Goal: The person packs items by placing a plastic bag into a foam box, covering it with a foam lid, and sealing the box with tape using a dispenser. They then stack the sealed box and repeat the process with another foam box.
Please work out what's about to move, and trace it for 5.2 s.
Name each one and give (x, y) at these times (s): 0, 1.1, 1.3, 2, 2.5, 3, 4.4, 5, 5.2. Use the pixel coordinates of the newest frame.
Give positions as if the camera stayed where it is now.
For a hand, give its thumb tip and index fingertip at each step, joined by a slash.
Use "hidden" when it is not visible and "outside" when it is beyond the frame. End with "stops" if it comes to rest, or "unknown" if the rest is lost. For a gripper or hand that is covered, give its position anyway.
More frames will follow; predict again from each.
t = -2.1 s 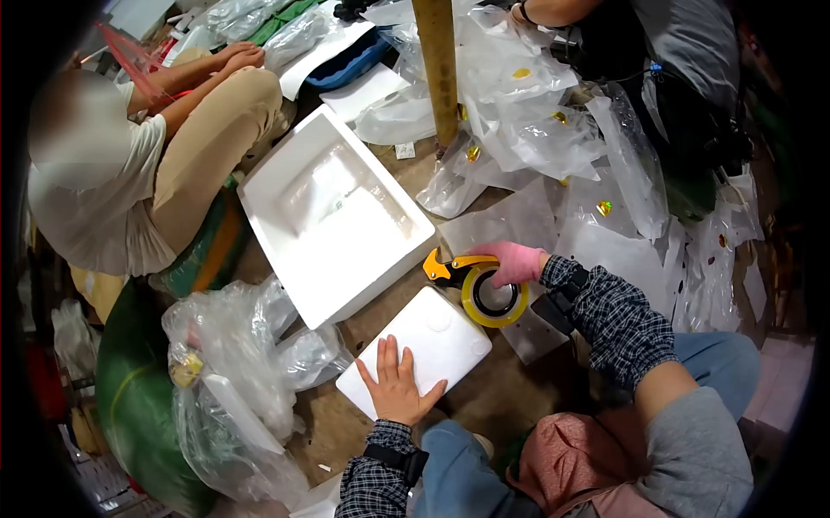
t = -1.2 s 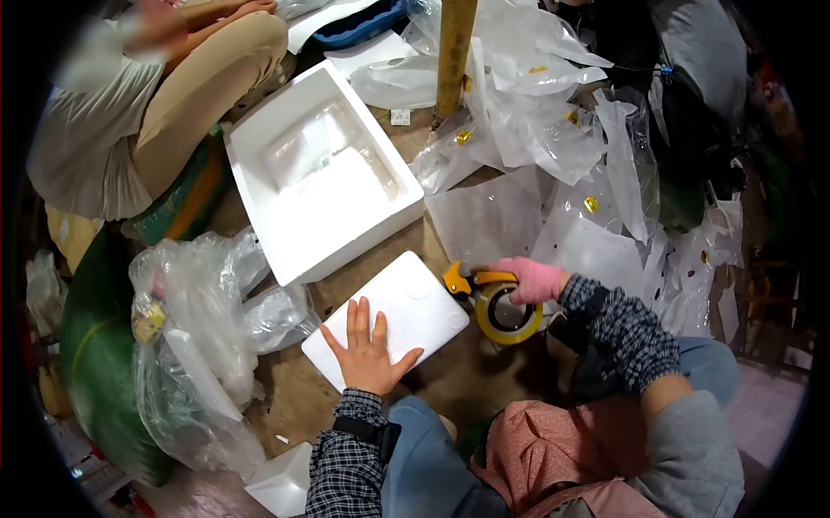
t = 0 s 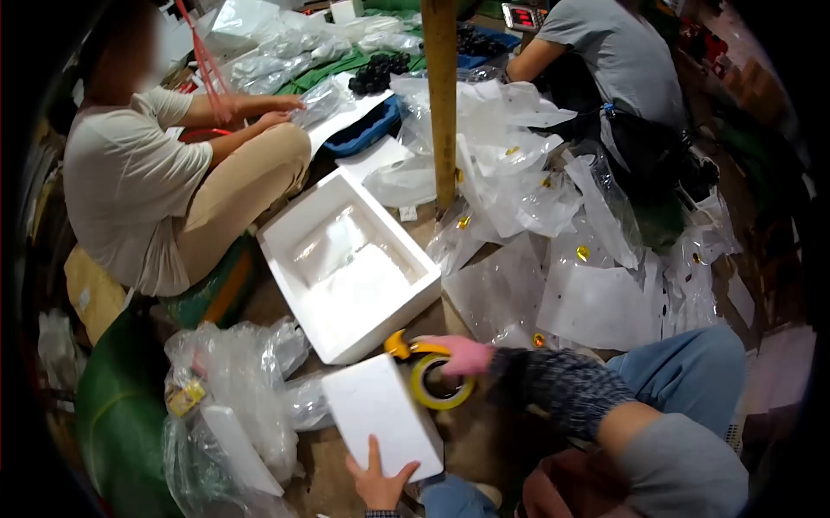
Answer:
small lidded white foam box: (381, 421) (409, 410) (406, 404) (383, 402) (368, 418) (395, 400) (390, 435) (373, 462) (376, 461)
yellow tape dispenser with tape roll: (432, 370) (480, 375) (474, 353) (461, 400) (473, 465) (469, 372) (473, 430) (340, 418) (348, 418)
left hand: (417, 462)/(367, 435) (435, 443)/(406, 412) (442, 427)/(417, 393) (382, 432)/(343, 407) (413, 459)/(362, 439) (443, 435)/(409, 396) (369, 412)/(344, 413) (362, 436)/(337, 437) (362, 433)/(341, 439)
right hand: (443, 369)/(416, 336) (489, 370)/(461, 342) (484, 349)/(442, 331) (472, 398)/(455, 361) (485, 460)/(454, 433) (480, 372)/(456, 338) (488, 443)/(478, 399) (365, 424)/(335, 412) (370, 427)/(346, 410)

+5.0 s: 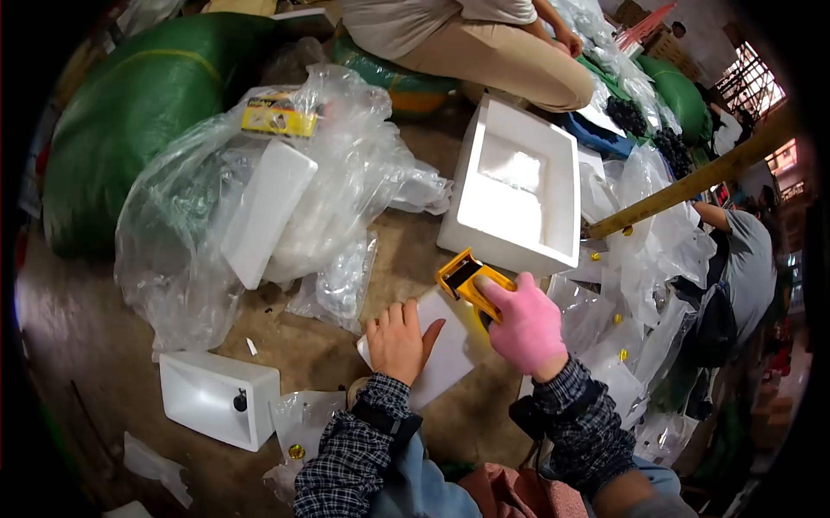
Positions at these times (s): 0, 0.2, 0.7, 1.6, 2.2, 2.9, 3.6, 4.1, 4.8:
small lidded white foam box: (425, 350) (426, 351) (439, 334) (448, 340) (448, 340) (448, 340) (448, 340) (448, 340) (446, 331)
yellow tape dispenser with tape roll: (477, 287) (474, 294) (518, 356) (512, 347) (508, 342) (500, 315) (497, 310) (532, 375) (489, 372)
left hand: (439, 318)/(410, 298) (439, 316)/(408, 303) (428, 352)/(399, 312) unknown
right hand: (497, 313)/(481, 279) (491, 319)/(477, 286) (523, 376)/(521, 342) unknown

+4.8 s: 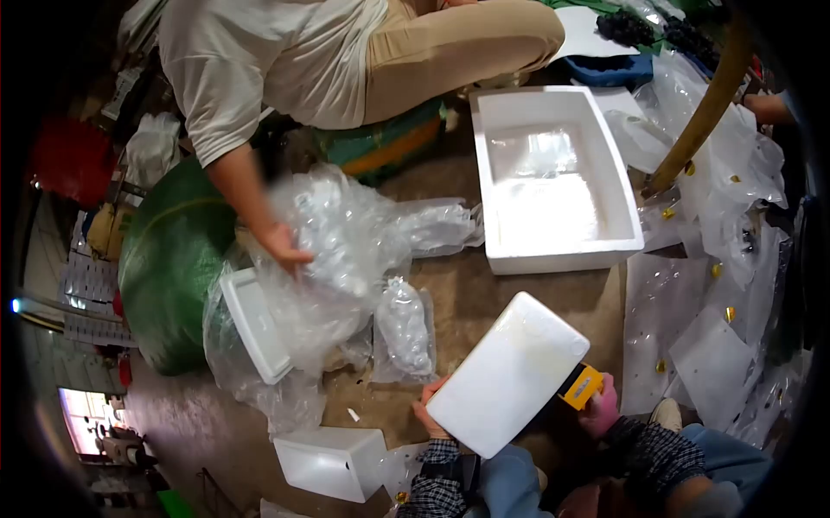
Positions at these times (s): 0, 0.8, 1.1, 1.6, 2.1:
small lidded white foam box: (507, 374) (538, 379) (548, 368) (545, 379) (513, 374)
yellow tape dispenser with tape roll: (580, 388) (562, 354) (550, 339) (563, 408) (588, 404)
left hand: (415, 395)/(446, 378) (516, 453)/(505, 360) (531, 449)/(521, 357) (555, 425)/(507, 361) (545, 414)/(510, 359)
right hand: (574, 401)/(578, 384) (572, 353)/(553, 312) (559, 334)/(529, 307) (569, 418)/(562, 377) (599, 405)/(570, 372)

